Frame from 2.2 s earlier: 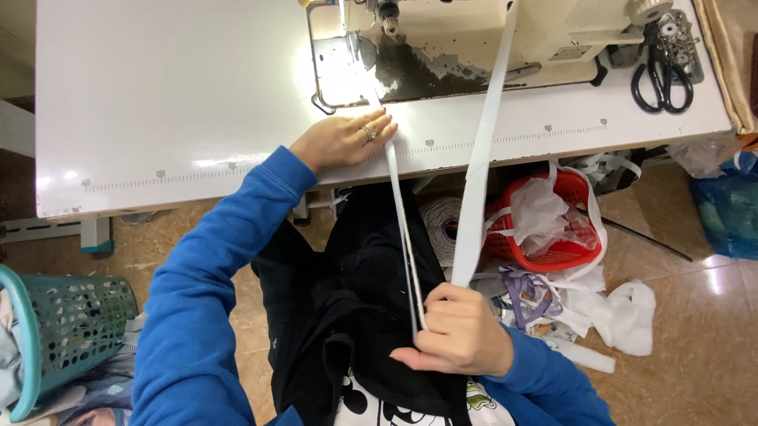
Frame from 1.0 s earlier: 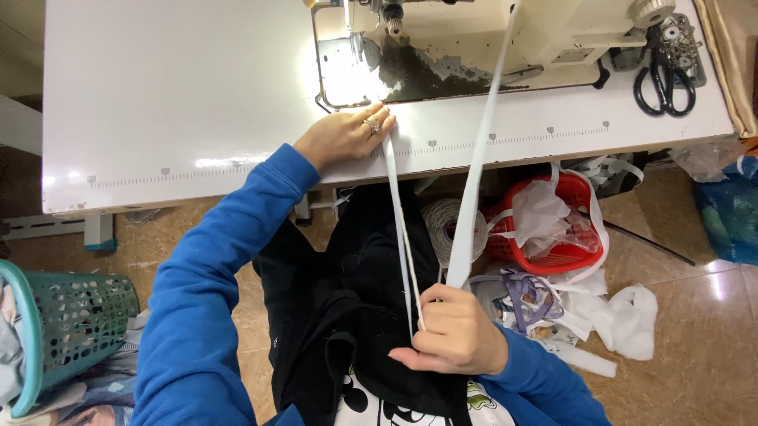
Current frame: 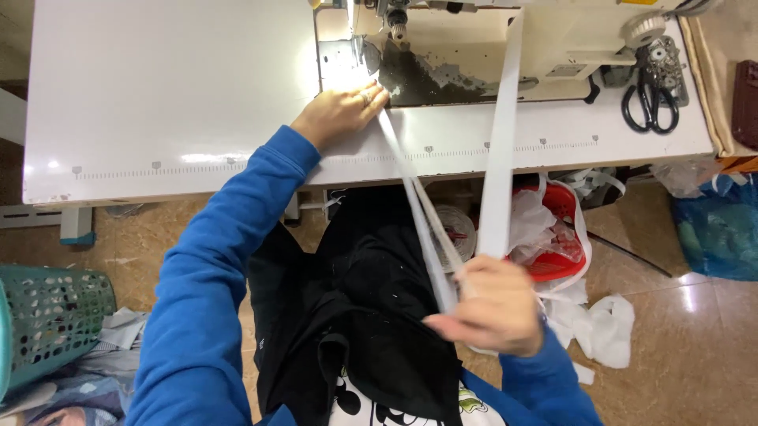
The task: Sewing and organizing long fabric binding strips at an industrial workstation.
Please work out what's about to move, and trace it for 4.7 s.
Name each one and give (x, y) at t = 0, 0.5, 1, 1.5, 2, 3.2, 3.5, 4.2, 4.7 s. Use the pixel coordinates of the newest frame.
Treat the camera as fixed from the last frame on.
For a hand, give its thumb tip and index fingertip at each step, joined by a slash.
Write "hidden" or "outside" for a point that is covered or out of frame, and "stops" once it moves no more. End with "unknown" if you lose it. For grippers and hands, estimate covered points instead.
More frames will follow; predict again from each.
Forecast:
long white fabric binding strip with cord: (418, 213) (405, 220) (397, 221) (404, 221) (413, 210) (389, 217) (407, 209) (393, 172) (393, 174)
left hand: (355, 106)/(388, 94) (376, 134)/(399, 129) (375, 128)/(395, 122) (376, 130)/(391, 121) (374, 124)/(389, 116) (372, 133)/(389, 126) (371, 117)/(381, 111) (353, 119)/(380, 107) (354, 115)/(381, 105)
right hand: (429, 321)/(456, 323) (398, 328)/(432, 330) (385, 336)/(425, 335) (395, 313)/(424, 317) (420, 297)/(446, 304) (377, 315)/(405, 314) (404, 290)/(430, 297) (633, 82)/(634, 84) (660, 72)/(659, 74)

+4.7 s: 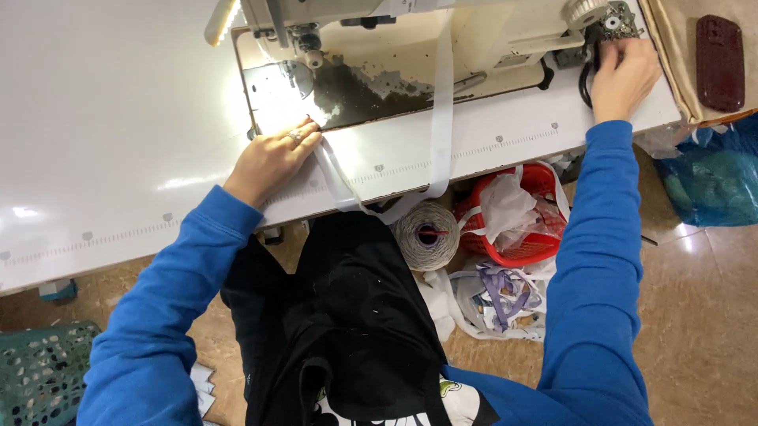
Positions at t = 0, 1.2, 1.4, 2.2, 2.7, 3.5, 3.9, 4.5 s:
long white fabric binding strip with cord: (346, 199) (326, 196) (343, 233) (371, 237) (401, 195) (362, 245) (355, 241) (365, 247)
left hand: (294, 145)/(319, 131) (298, 141)/(310, 130) (305, 148)/(318, 140) (303, 163)/(306, 159) (304, 164)/(302, 156) (316, 150)/(325, 139) (314, 155)/(331, 147) (312, 152)/(320, 138)
right hand: (610, 47)/(610, 49) (303, 218)/(319, 169) (329, 262)/(332, 225) (383, 270)/(399, 219) (437, 225)/(431, 195) (366, 351)/(361, 341) (367, 346)/(364, 327) (371, 323)/(381, 280)

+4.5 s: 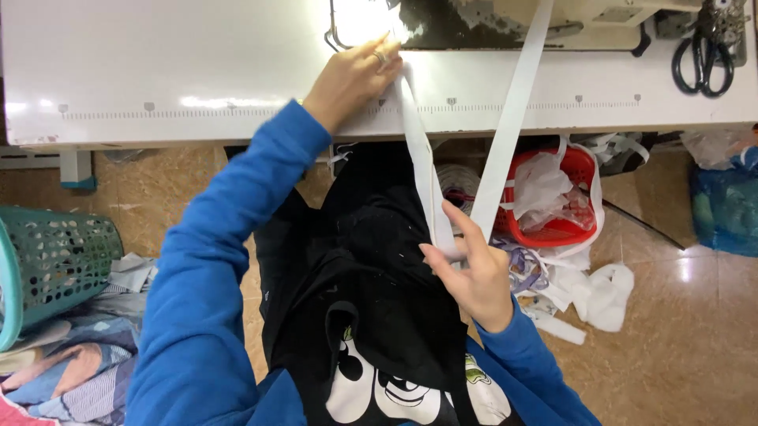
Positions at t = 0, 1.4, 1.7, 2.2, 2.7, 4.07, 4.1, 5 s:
long white fabric binding strip with cord: (426, 178) (411, 205) (428, 208) (434, 203) (409, 193) (423, 192) (421, 191) (415, 190)
left hand: (384, 72)/(398, 57) (387, 85)/(405, 77) (387, 66)/(407, 60) (381, 64)/(403, 54) (376, 69)/(401, 63) (374, 62)/(400, 57) (373, 62)/(400, 56) (375, 58)/(403, 48)
right hand: (425, 249)/(448, 207) (386, 323)/(437, 339) (422, 327)/(466, 334) (428, 320)/(476, 326) (392, 310)/(440, 318) (420, 298)/(466, 310) (412, 303)/(458, 313) (405, 314)/(441, 314)

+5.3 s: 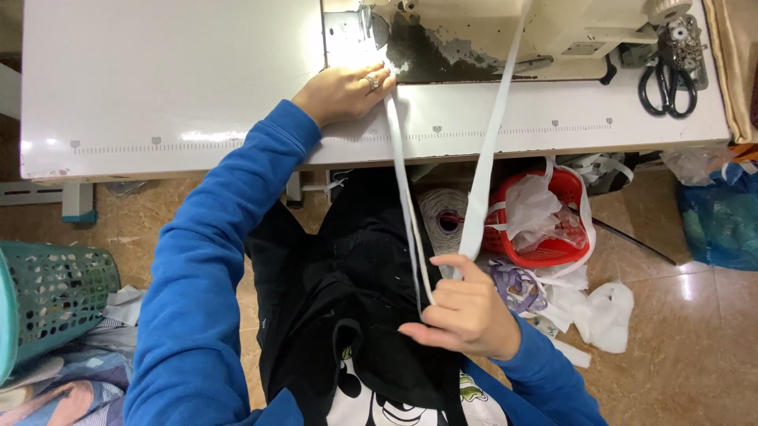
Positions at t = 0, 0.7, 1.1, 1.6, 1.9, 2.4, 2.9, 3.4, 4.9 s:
long white fabric binding strip with cord: (406, 207) (410, 218) (410, 218) (405, 215) (412, 215) (416, 209) (397, 206) (470, 150) (395, 209)
right hand: (399, 322)/(439, 322) (399, 338)/(446, 339) (399, 331)/(442, 334) (398, 333)/(437, 333) (403, 330)/(436, 329) (407, 312)/(442, 321) (386, 317)/(426, 322) (491, 193)/(493, 217) (382, 312)/(419, 312)

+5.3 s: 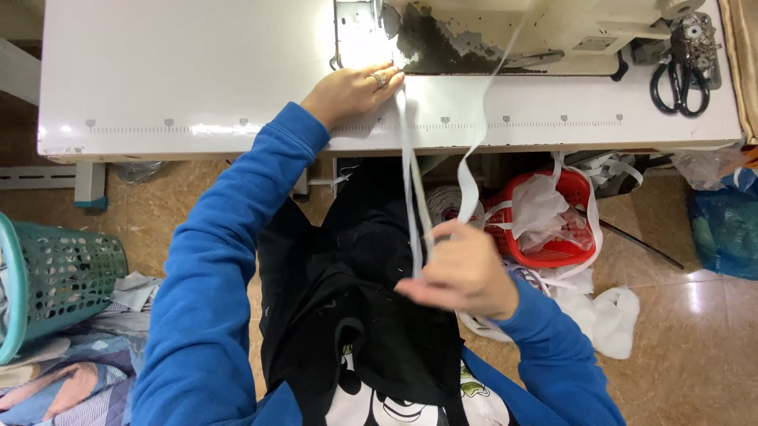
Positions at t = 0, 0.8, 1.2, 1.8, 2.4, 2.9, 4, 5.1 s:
long white fabric binding strip with cord: (411, 189) (401, 195) (406, 193) (404, 186) (414, 169) (396, 184) (412, 188) (405, 188)
left hand: (365, 85)/(401, 75) (370, 86)/(401, 75) (367, 86)/(400, 76) (374, 85)/(402, 74) (371, 67)/(399, 56) (369, 82)/(401, 76) (365, 80)/(401, 72) (363, 76)/(401, 70)
right hand: (396, 287)/(428, 290) (383, 309)/(427, 304) (390, 310)/(431, 306) (394, 285)/(422, 281) (411, 259)/(447, 258) (377, 286)/(418, 288) (398, 285)/(437, 288) (392, 288)/(427, 286)

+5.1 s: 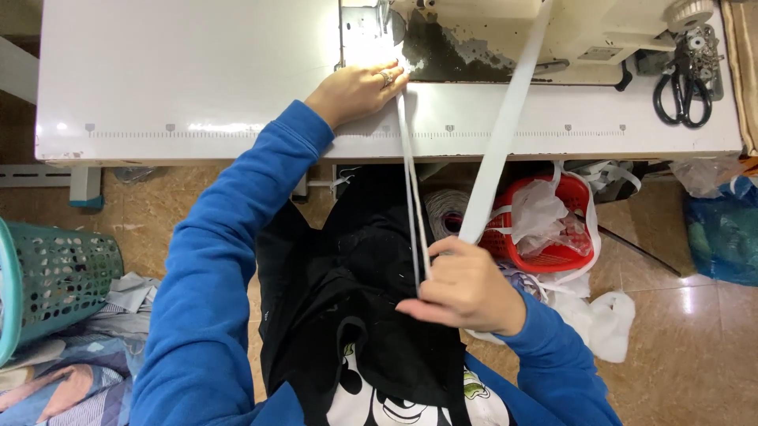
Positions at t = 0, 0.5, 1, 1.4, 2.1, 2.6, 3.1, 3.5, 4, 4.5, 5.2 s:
long white fabric binding strip with cord: (411, 195) (416, 191) (416, 193) (414, 194) (419, 192) (440, 177) (420, 196) (415, 196) (428, 198) (419, 198) (422, 187)
right hand: (400, 299)/(435, 297) (405, 288)/(438, 290) (405, 292)/(436, 295) (403, 302)/(443, 299) (410, 286)/(443, 287) (435, 249)/(466, 264) (412, 311)/(450, 308) (412, 308)/(448, 307) (424, 299)/(468, 303) (415, 305)/(449, 302) (418, 278)/(445, 284)

